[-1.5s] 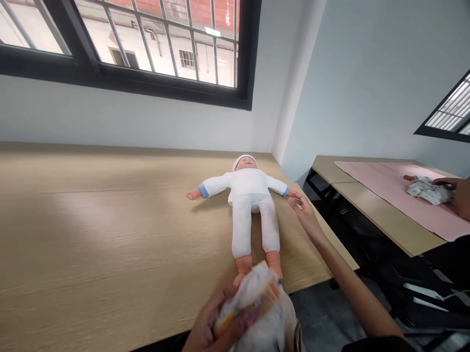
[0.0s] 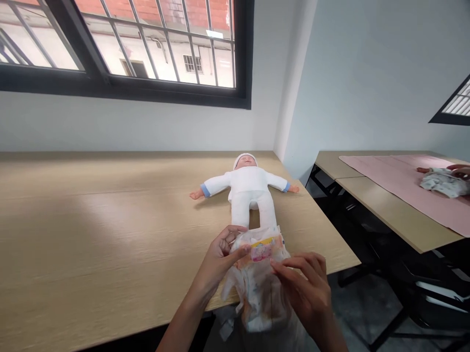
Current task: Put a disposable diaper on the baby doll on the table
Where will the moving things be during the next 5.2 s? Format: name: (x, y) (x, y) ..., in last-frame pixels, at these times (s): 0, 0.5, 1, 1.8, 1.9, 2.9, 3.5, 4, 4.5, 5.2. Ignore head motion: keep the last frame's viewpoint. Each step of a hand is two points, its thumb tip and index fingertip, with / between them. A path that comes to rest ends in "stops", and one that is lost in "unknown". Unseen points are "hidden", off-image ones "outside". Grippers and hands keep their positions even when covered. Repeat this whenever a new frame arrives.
baby doll in white outfit: (250, 192) (250, 192) (250, 192) (250, 192) (250, 192) (250, 192) (246, 188) (246, 186) (247, 177) (241, 179)
white disposable diaper with yellow band: (260, 281) (259, 281) (257, 289) (256, 305) (255, 305) (270, 296) (333, 259) (303, 208) (280, 254) (272, 227)
left hand: (253, 246)/(246, 233) (246, 245)/(239, 233) (246, 252)/(240, 237) (251, 280)/(252, 264) (250, 278)/(251, 261) (234, 254)/(240, 247) (236, 239)/(262, 239) (227, 201)/(265, 198) (238, 135)/(273, 135) (227, 137)/(257, 135)
right hand: (283, 273)/(276, 263) (352, 256)/(351, 251) (311, 257)/(311, 240) (277, 266)/(271, 263) (278, 267)/(272, 258) (291, 266)/(285, 257) (350, 214)/(343, 208) (322, 231)/(311, 221) (302, 290)/(278, 268) (290, 255)/(265, 235)

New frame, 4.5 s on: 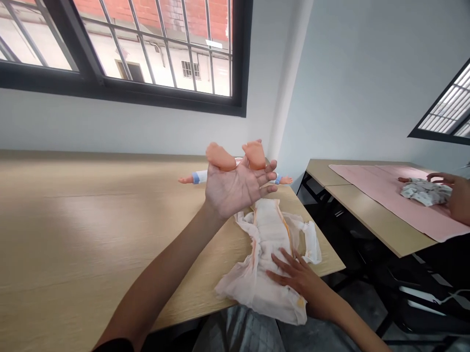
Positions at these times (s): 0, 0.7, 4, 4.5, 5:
baby doll in white outfit: (239, 183) (231, 185) (241, 195) stops
white disposable diaper with yellow band: (269, 259) (261, 233) (240, 227) (241, 221) (241, 220)
left hand: (230, 145)/(262, 145) (220, 146)/(248, 145) unknown
right hand: (289, 296)/(266, 273) (279, 261)/(255, 241) (277, 209)/(273, 206) (268, 206)/(266, 203) (275, 194)/(274, 196)

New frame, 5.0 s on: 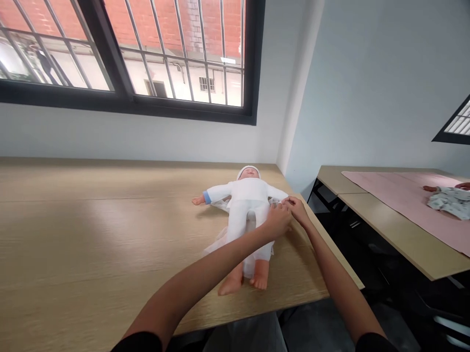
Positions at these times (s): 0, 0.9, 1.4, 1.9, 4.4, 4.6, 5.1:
white disposable diaper with yellow band: (250, 227) (251, 234) (249, 235) (249, 232) (253, 211) (251, 200) (252, 206)
left hand: (288, 223)/(291, 213) (278, 209)/(277, 209) (275, 207)/(277, 211) (244, 244)/(234, 216) (238, 217)/(242, 207) (240, 201)/(240, 200) (230, 189)/(232, 202)
right hand: (284, 200)/(283, 203) (281, 206)/(282, 209) (283, 203)/(283, 203) (252, 231)/(253, 235) (271, 202)/(267, 198) (268, 189)/(265, 190) (273, 192)/(274, 191)

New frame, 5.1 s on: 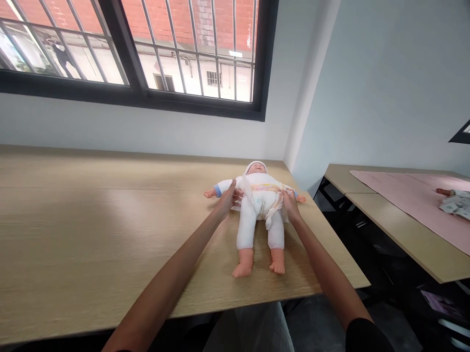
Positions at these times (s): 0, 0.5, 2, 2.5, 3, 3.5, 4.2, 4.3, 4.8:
left hand: (240, 183)/(242, 196) (246, 194)/(244, 197) (254, 196)/(248, 185) (253, 196)/(249, 187) (253, 197)/(246, 186) (274, 199)/(275, 195) (281, 209)/(279, 210) (283, 209)/(281, 207) (284, 202)/(280, 202)
right hand: (281, 189)/(282, 188) (278, 193)/(284, 190) (272, 197)/(271, 187) (271, 195)/(274, 188) (271, 195)/(275, 190) (284, 224)/(280, 216) (287, 203)/(291, 208) (286, 203)/(288, 204) (294, 201)/(291, 194)

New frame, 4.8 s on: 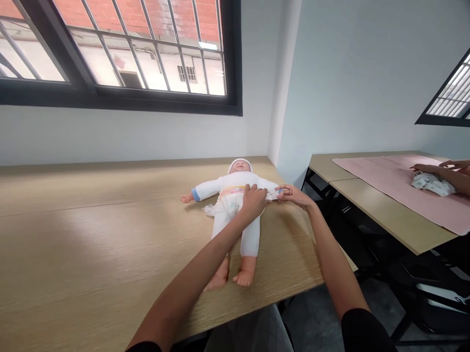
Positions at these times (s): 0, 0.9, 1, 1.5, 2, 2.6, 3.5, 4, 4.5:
left hand: (269, 200)/(265, 200) (262, 195)/(264, 194) (260, 194)/(264, 192) (266, 198)/(270, 200) (262, 194)/(268, 192) (266, 201)/(267, 206) (261, 197)/(266, 197) (269, 196)/(272, 203) (270, 207)/(265, 203)

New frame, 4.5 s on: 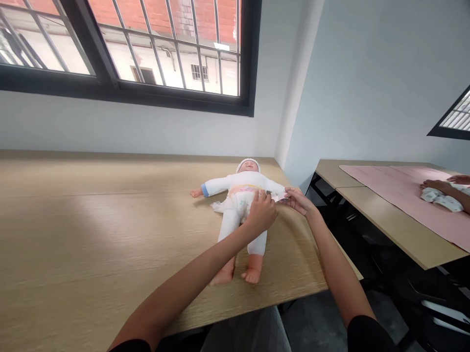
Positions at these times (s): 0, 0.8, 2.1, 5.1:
left hand: (278, 208)/(273, 203) (274, 211)/(274, 209) (263, 203)/(259, 193) unknown
right hand: (284, 194)/(286, 192) (254, 192)/(256, 186) (271, 193)/(268, 190) (228, 200)/(220, 200)

